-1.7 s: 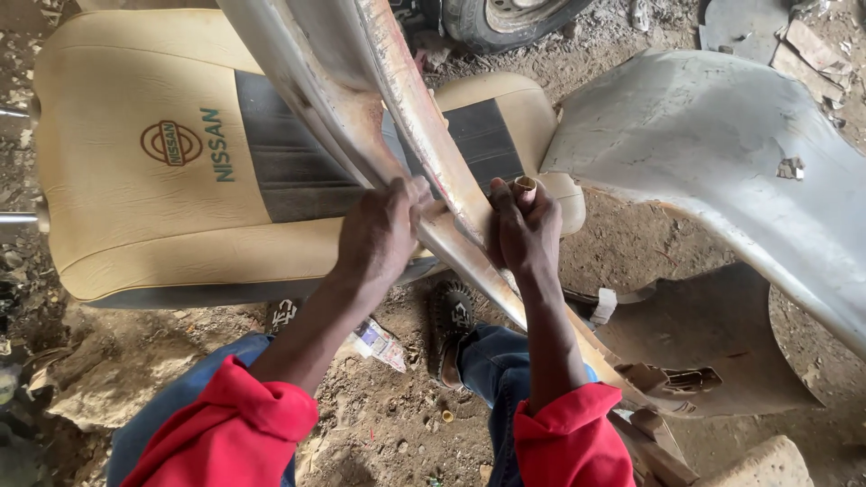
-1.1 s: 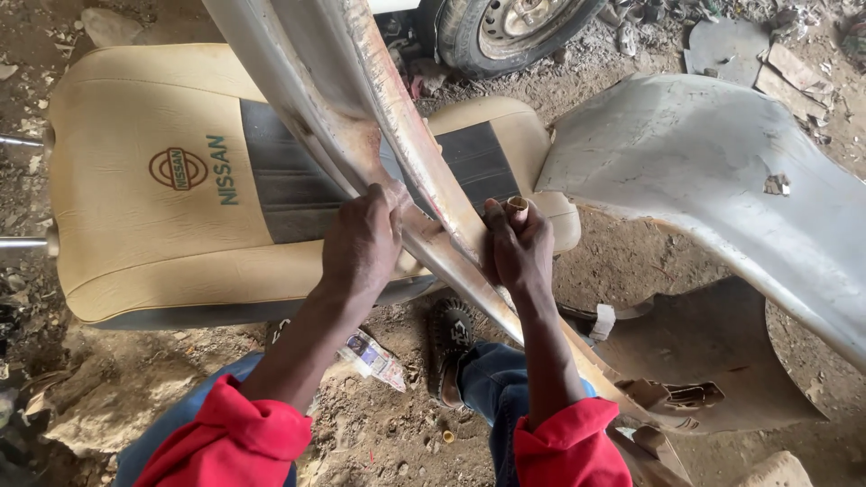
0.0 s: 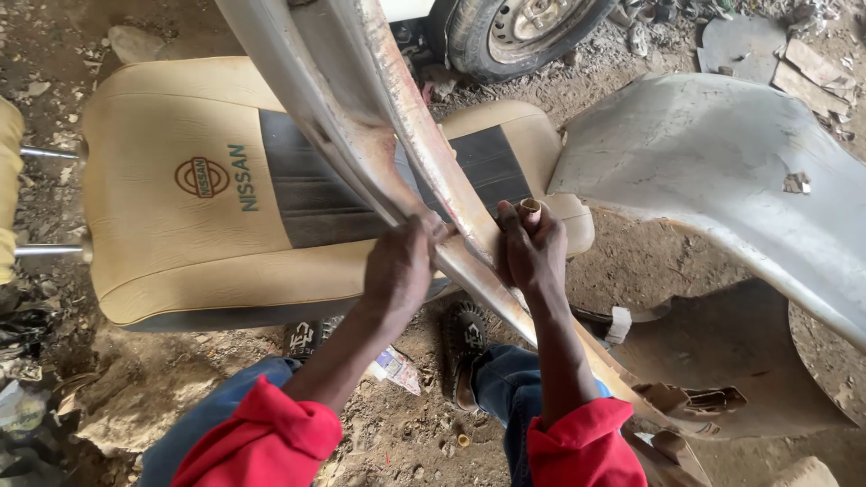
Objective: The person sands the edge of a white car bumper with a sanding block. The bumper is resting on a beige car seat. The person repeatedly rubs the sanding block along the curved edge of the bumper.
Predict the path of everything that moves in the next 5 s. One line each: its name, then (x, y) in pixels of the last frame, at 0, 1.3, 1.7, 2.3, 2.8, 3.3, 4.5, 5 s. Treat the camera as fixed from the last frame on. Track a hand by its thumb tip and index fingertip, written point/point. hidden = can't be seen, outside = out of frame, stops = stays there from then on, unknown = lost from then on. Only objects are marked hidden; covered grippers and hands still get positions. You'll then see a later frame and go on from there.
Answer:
small pale folded sandpaper: (438, 225) (395, 188) (364, 164) (403, 190) (420, 211) (415, 207) (363, 159) (368, 163)
left hand: (435, 240)/(430, 241) (404, 206)/(400, 208) (391, 192)/(377, 193) (409, 208)/(400, 206) (418, 229)/(405, 228) (415, 222)/(408, 226) (383, 189)/(371, 189) (383, 188)/(369, 184)

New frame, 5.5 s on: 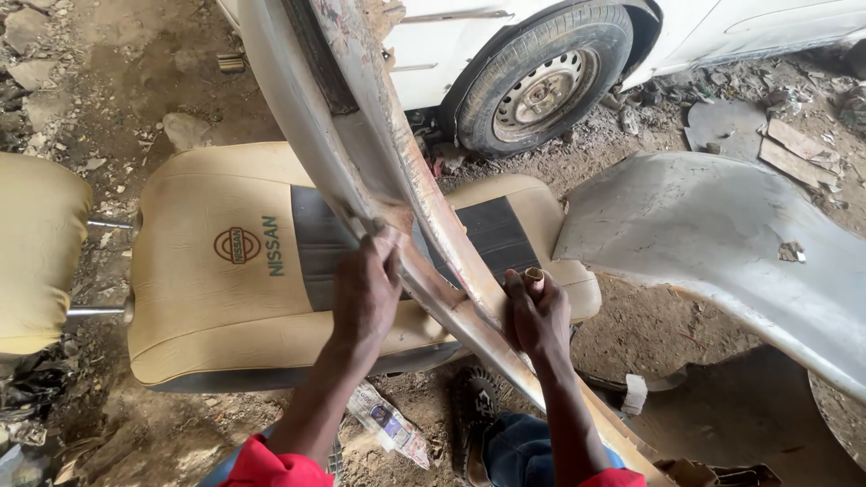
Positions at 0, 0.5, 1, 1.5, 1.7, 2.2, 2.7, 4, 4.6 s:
small pale folded sandpaper: (384, 231) (403, 246) (410, 250) (415, 254) (441, 287) (445, 287) (440, 276) (454, 282) (448, 285)
left hand: (398, 251)/(385, 254) (406, 257)/(397, 257) (419, 266)/(411, 267) (426, 268)/(424, 268) (447, 293)/(451, 307) (442, 303)/(437, 302) (443, 297)/(436, 296) (458, 304)/(445, 295) (445, 306)/(437, 296)

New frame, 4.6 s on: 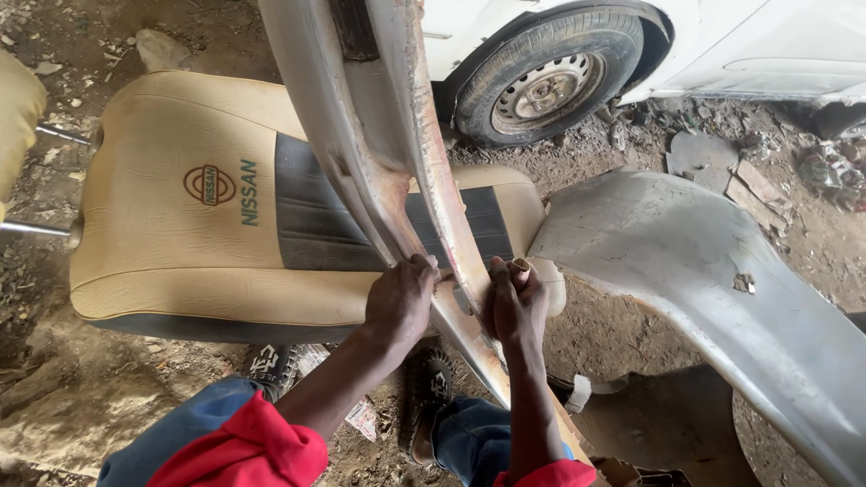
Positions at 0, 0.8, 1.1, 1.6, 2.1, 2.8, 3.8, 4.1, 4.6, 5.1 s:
small pale folded sandpaper: (430, 262) (441, 267) (432, 265) hidden hidden hidden hidden (441, 269) (438, 275) (388, 243)
left hand: (424, 282)/(417, 272) (428, 289)/(428, 274) (427, 282)/(426, 270) (444, 279)/(446, 276) (435, 286)/(440, 277) (434, 288)/(440, 280) (435, 286)/(439, 277) (430, 288)/(436, 274) (421, 299)/(430, 279) (420, 289)/(415, 282)

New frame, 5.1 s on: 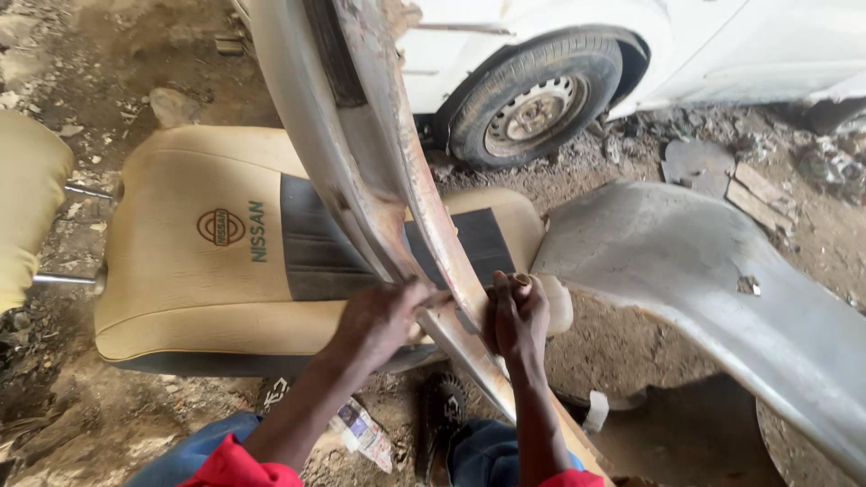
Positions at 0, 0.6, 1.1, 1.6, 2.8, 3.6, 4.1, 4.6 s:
silver-white car bumper: (433, 298) (413, 296) (411, 282) (407, 276) (438, 295) (431, 293) (419, 269) (414, 271)
small pale folded sandpaper: (392, 268) (319, 228) (316, 225) (355, 251) hidden hidden hidden hidden
red-brown sandpaper piece: (521, 287) (399, 348) (385, 284) (384, 287) hidden hidden (381, 211) (375, 229)
left hand: (424, 310)/(420, 304) (325, 220)/(333, 228) (345, 230)/(344, 238) (375, 250)/(381, 276) (365, 232)/(363, 238) (360, 214)/(365, 231) (342, 196)/(362, 206) (338, 191)/(364, 200)
right hand: (499, 275)/(498, 296) (423, 311)/(373, 313) (387, 292)/(387, 273) (363, 299)/(362, 272) unknown

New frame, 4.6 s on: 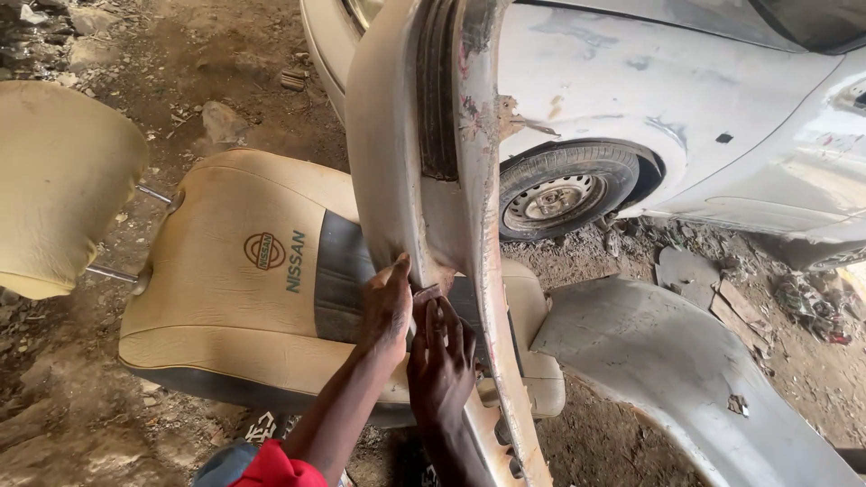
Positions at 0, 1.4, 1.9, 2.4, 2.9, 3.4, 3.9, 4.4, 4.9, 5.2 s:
red-brown sandpaper piece: (426, 296) (441, 306) (444, 283) (435, 277) (433, 283) (436, 285) (437, 293) (429, 304) (441, 332) (436, 307)
left hand: (405, 257)/(421, 266) (409, 268)/(408, 277) (408, 273)/(404, 283) (412, 269)/(409, 277) (415, 273)/(419, 276) (423, 264)/(419, 272) (423, 261)/(414, 272) (415, 267)/(414, 296) (422, 262)/(413, 293) (424, 263)/(413, 288)
right hand: (424, 331)/(432, 302) (438, 329)/(442, 305) (440, 306)/(443, 280) (428, 311)/(432, 288) (435, 323)/(433, 290) (426, 328)/(431, 299) (430, 327)/(434, 300) (437, 335)/(436, 303) (443, 361)/(443, 328) (436, 344)/(436, 313)

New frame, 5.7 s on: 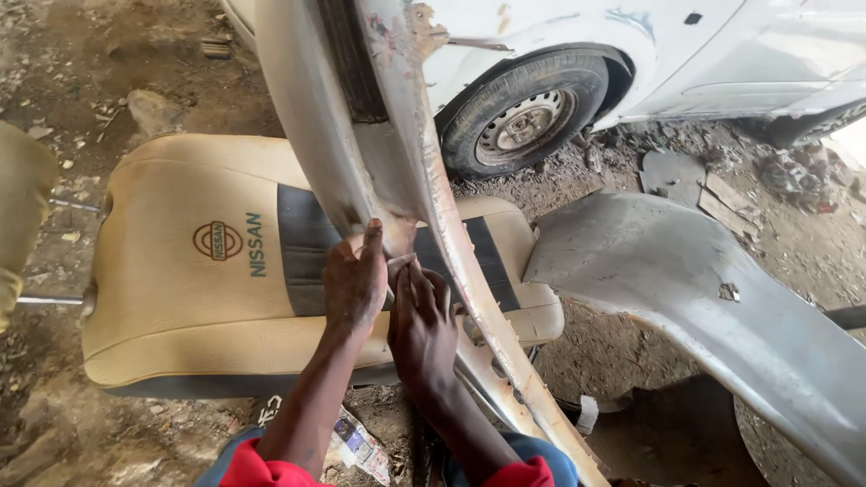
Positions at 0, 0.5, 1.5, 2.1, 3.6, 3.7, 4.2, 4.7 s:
silver-white car bumper: (428, 295) (431, 294) (428, 292) (432, 293) (444, 304) (447, 310) stops
red-brown sandpaper piece: (401, 264) (405, 263) (416, 285) (430, 304) (512, 296) (527, 294) (547, 298) (541, 301)
left hand: (375, 222)/(373, 237) (377, 220)/(382, 245) (381, 218)/(377, 237) (376, 220)/(383, 247) (432, 346)/(428, 274) (433, 370)/(433, 301) (446, 369)/(447, 294) (422, 403)/(461, 339)
right hand: (406, 305)/(403, 275) (416, 301)/(410, 267) (425, 321)/(416, 285) (433, 337)/(435, 302) (518, 318)/(506, 306) (537, 309)/(520, 303) (554, 304)/(550, 298) (547, 305)/(538, 306)

